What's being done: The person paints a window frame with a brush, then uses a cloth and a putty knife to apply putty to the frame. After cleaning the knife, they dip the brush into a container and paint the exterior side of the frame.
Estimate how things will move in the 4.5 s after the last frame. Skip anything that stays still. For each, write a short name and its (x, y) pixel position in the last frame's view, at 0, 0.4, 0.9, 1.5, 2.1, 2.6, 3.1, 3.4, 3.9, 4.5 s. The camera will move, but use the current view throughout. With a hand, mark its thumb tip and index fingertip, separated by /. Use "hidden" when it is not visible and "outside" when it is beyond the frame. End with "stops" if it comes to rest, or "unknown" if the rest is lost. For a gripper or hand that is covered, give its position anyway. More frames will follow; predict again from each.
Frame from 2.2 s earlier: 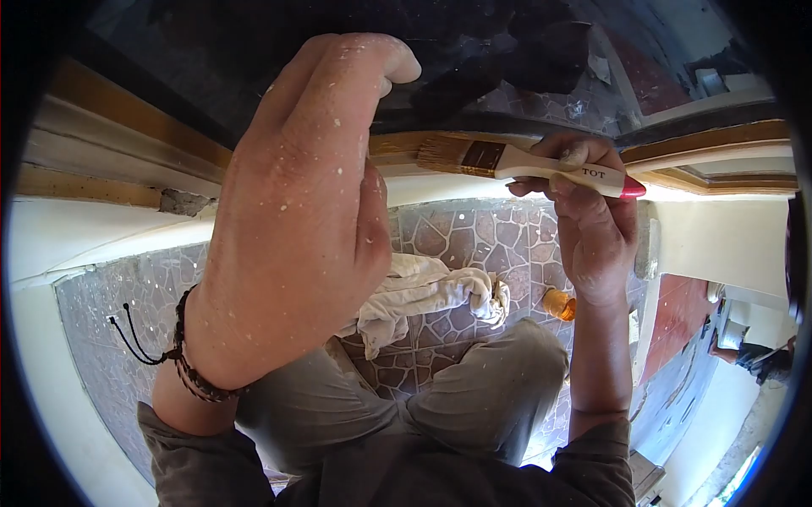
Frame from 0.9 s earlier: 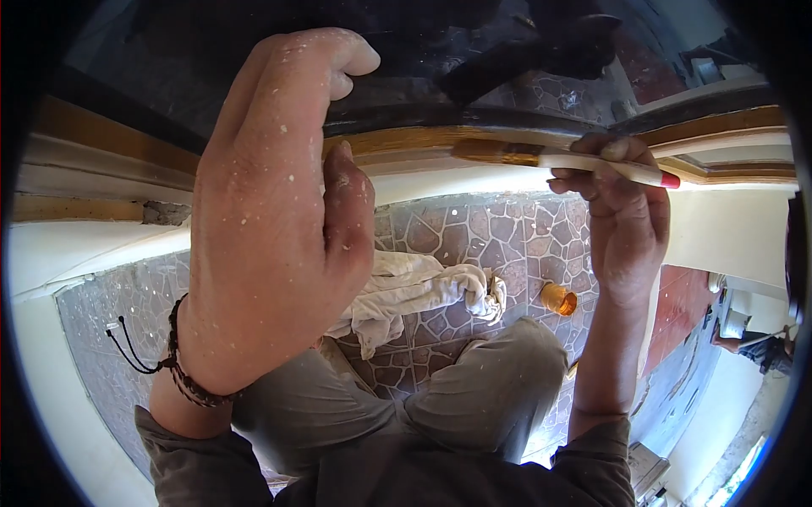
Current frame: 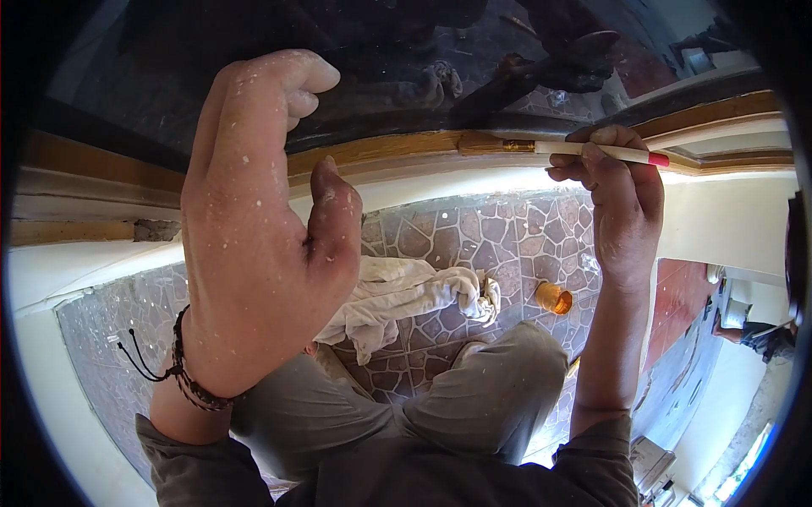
wide wooden paintbrush with red tip: (556, 148) (574, 150) (543, 141) (572, 141) (587, 137) (601, 138) (615, 144) (623, 146) (634, 156) (638, 159)
left hand: (300, 173)/(334, 76) (304, 169)/(339, 75) (311, 162)/(342, 74) (303, 167)/(337, 78) (310, 158)/(335, 77) stops
right hand: (595, 150)/(584, 138) (613, 153)/(600, 140) (570, 145)/(568, 119) (605, 140)/(589, 128) (616, 129)/(599, 115) (631, 139)/(617, 125) (642, 141)/(629, 130) (645, 145)/(634, 138) (651, 153)/(647, 151) (653, 157)/(657, 161)

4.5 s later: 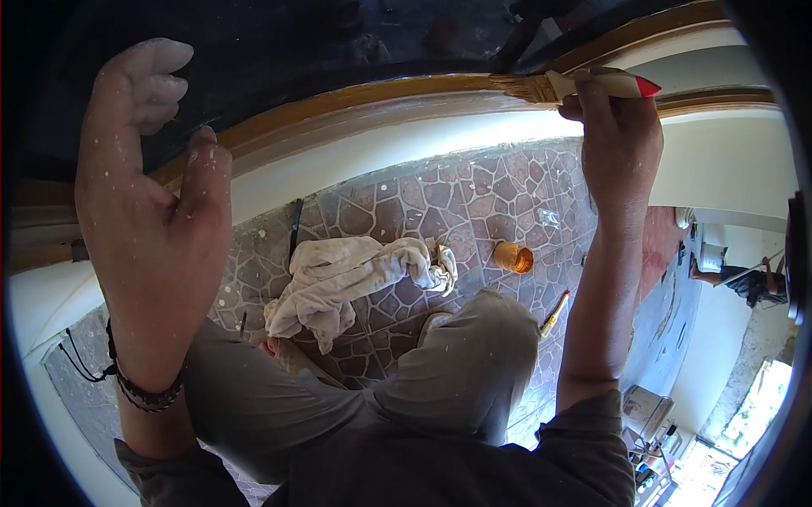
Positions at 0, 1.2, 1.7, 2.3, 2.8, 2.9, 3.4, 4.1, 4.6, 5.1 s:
wide wooden paintbrush with red tip: (568, 85) (586, 126) (553, 107) (581, 93) (592, 80) (574, 86) (583, 83) (589, 95) (575, 85) (599, 105)
right hand: (585, 79)/(592, 86) (586, 126)/(599, 107) (547, 112)/(552, 92) (575, 90)/(579, 77) (591, 75)/(593, 68) (577, 82)/(577, 71) (596, 75)/(594, 61) (580, 91)/(584, 87) (588, 77)/(584, 72) (590, 102)/(597, 93)

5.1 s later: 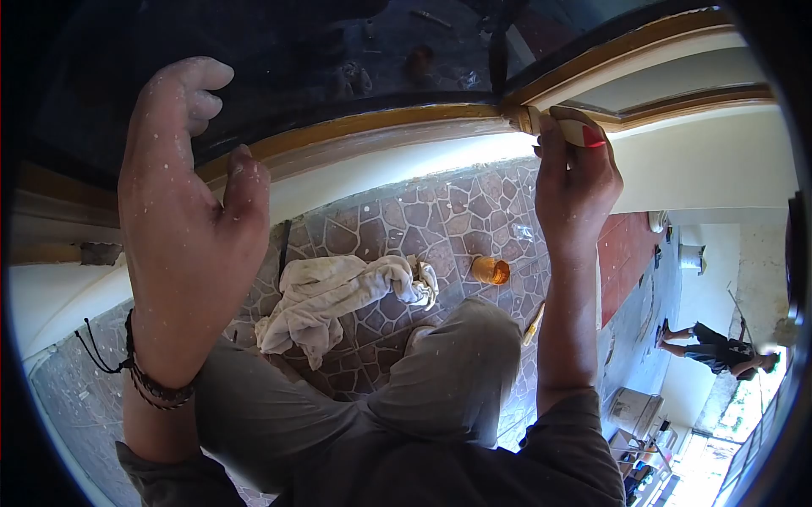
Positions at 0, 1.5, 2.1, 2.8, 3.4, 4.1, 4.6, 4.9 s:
wide wooden paintbrush with red tip: (558, 127) (546, 112) (506, 114) (485, 119) (429, 127) (267, 174) (200, 184) (296, 139)
right hand: (550, 125)/(557, 116) (545, 107)/(548, 103) (500, 117)/(502, 103) (473, 123)/(473, 112) (405, 136)/(406, 112) (230, 198)/(224, 183) (158, 211)/(166, 172) (254, 146)/(274, 119)

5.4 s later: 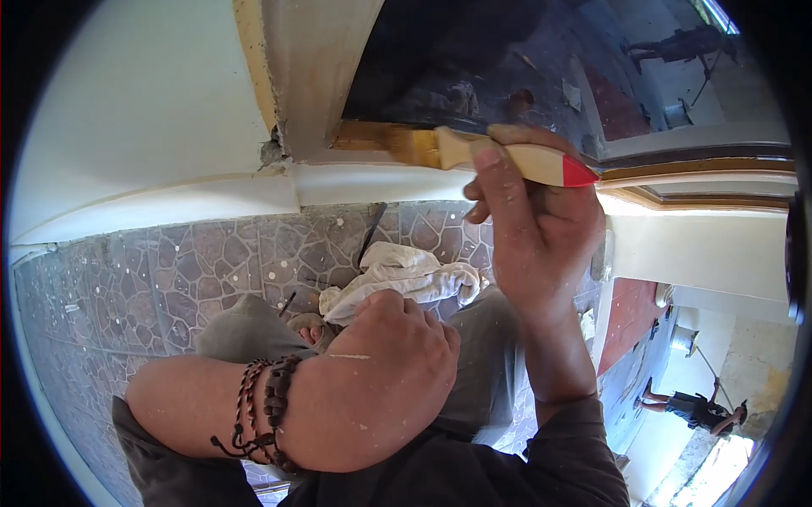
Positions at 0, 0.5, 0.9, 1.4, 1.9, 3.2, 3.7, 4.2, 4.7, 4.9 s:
wide wooden paintbrush with red tip: (485, 153) (609, 195) (624, 250) (560, 315) (552, 309) stops
off-white cloth rag: (397, 275) (397, 275) (397, 275) (397, 275) (397, 275) (419, 285) (440, 275) (447, 277) (450, 286) (448, 284)
putty knife with cream handle: hidden hidden hidden (498, 334) (498, 334) (498, 334) (508, 329) (536, 297) (522, 319) (527, 318)
left hand: (416, 363)/(414, 341) (433, 363)/(436, 339) (468, 342)/(469, 329) (503, 312)/(502, 301) (499, 314)/(504, 298) (500, 291)/(499, 282) (516, 268)/(523, 257) (538, 275)/(544, 262) (552, 290)/(557, 280) (553, 282)/(554, 274)
right hand: (485, 156)/(493, 138) (607, 204)/(613, 193) (635, 268)/(634, 256) (566, 326)/(562, 325) (554, 324)/(548, 323) (530, 333)/(525, 330) (505, 343)/(513, 339) (540, 312)/(542, 306) (529, 328)/(525, 325) (531, 329)/(529, 329)

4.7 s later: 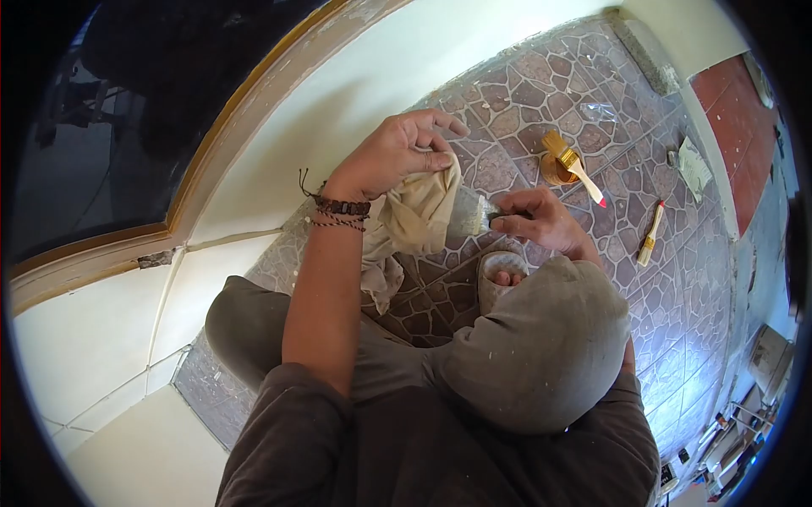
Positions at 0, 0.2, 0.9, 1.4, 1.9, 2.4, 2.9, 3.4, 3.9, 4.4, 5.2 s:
off-white cloth rag: (409, 218) (407, 217) (434, 200) (420, 181) (406, 150) (403, 110) (385, 78) (387, 74) (394, 46) (377, 38) (376, 42)
putty knife with cream handle: (488, 215) (488, 214) (484, 202) (472, 180) (432, 166) (401, 147) (388, 129) (379, 127) (410, 82) (394, 59) (388, 57)
left hand: (452, 162)/(464, 139) (450, 149)/(454, 135) (444, 110)/(432, 114) (399, 155)/(393, 147) (350, 131)/(367, 118) (297, 89)/(322, 67) (285, 72)/(303, 59) (283, 66)/(309, 53) (300, 48)/(343, 48) (272, 42)/(321, 22) (270, 39)/(319, 26)
right hand: (500, 225)/(501, 223) (495, 227)/(500, 227) (465, 169)/(461, 179) (460, 140)/(467, 126) (391, 120)/(400, 109) (325, 78)/(356, 75) (313, 49)/(337, 61) (335, 73)/(345, 51) (356, 16)/(360, 22) (349, 15)/(338, 7) (341, 14)/(335, 10)

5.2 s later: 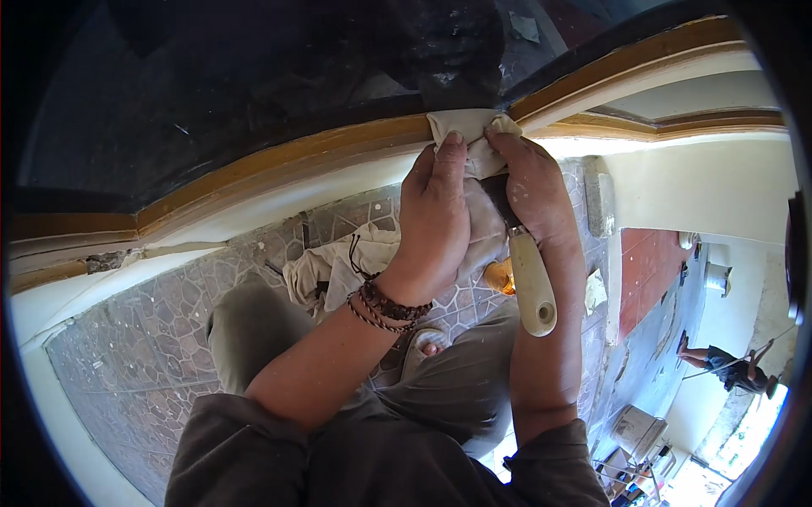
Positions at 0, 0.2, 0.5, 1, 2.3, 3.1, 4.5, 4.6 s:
off-white cloth rag: (473, 161) (472, 160) (481, 169) (481, 158) (436, 164) (395, 169) (302, 194) (293, 198)
putty knife with cream handle: (513, 223) (509, 224) (518, 234) (519, 221) (475, 235) (433, 245) (334, 275) (325, 277)
left hand: (456, 136)/(481, 146) (450, 136)/(475, 145) (462, 147)/(487, 152) (466, 135)/(488, 145) (413, 139)/(438, 148) (360, 147)/(395, 154) (256, 178)/(301, 177) (247, 182)/(292, 180)
right hand: (502, 151)/(487, 128) (494, 151)/(478, 128) (501, 164)/(486, 139) (505, 144)/(490, 131) (461, 154)/(451, 135) (420, 158)/(415, 136) (320, 175)/(324, 162) (308, 178)/(315, 164)

